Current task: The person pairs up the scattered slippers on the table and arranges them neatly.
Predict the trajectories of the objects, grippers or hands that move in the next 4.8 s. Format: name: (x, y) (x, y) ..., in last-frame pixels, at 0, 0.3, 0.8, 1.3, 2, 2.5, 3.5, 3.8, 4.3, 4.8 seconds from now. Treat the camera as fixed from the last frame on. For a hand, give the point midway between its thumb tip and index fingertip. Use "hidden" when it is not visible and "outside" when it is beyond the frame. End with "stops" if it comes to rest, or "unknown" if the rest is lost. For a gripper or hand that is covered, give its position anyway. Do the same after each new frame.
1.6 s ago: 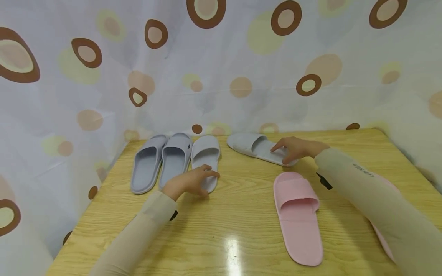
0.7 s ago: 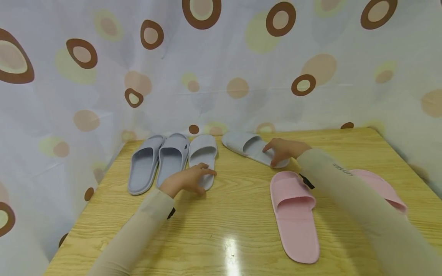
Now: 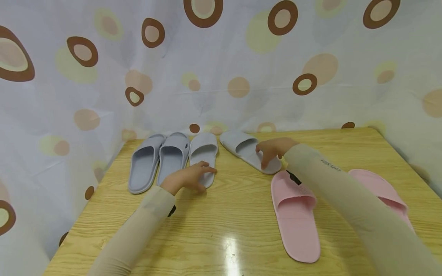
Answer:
light gray slipper: (249, 151) (245, 153) (241, 155) (237, 158) stops
left hand: (216, 178) (216, 178) (216, 179) (216, 179) (216, 179) (216, 179) (245, 185) (264, 193) (301, 227) (309, 244)
right hand: (262, 159) (259, 163) (256, 172) (250, 176) (245, 176) (242, 176) (270, 170) (294, 176) (348, 210) (376, 231)

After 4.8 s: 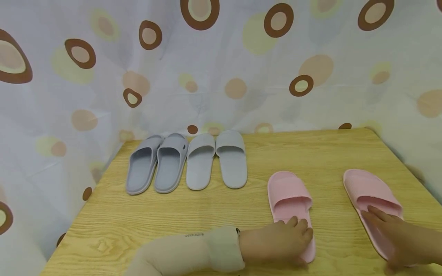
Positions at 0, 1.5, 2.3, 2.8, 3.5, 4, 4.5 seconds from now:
pink slipper: (292, 212) (289, 208) (279, 196) (272, 187) (268, 178) (267, 175) (265, 170)
pink slipper: (379, 213) (359, 204) (339, 196) (326, 192) (319, 184) (314, 179) (307, 173)
left hand: (305, 243) (305, 243) (295, 227) (288, 216) (285, 207) (283, 202) (283, 196)
right hand: (372, 231) (354, 226) (336, 219) (324, 213) (312, 206) (308, 200) (303, 192)

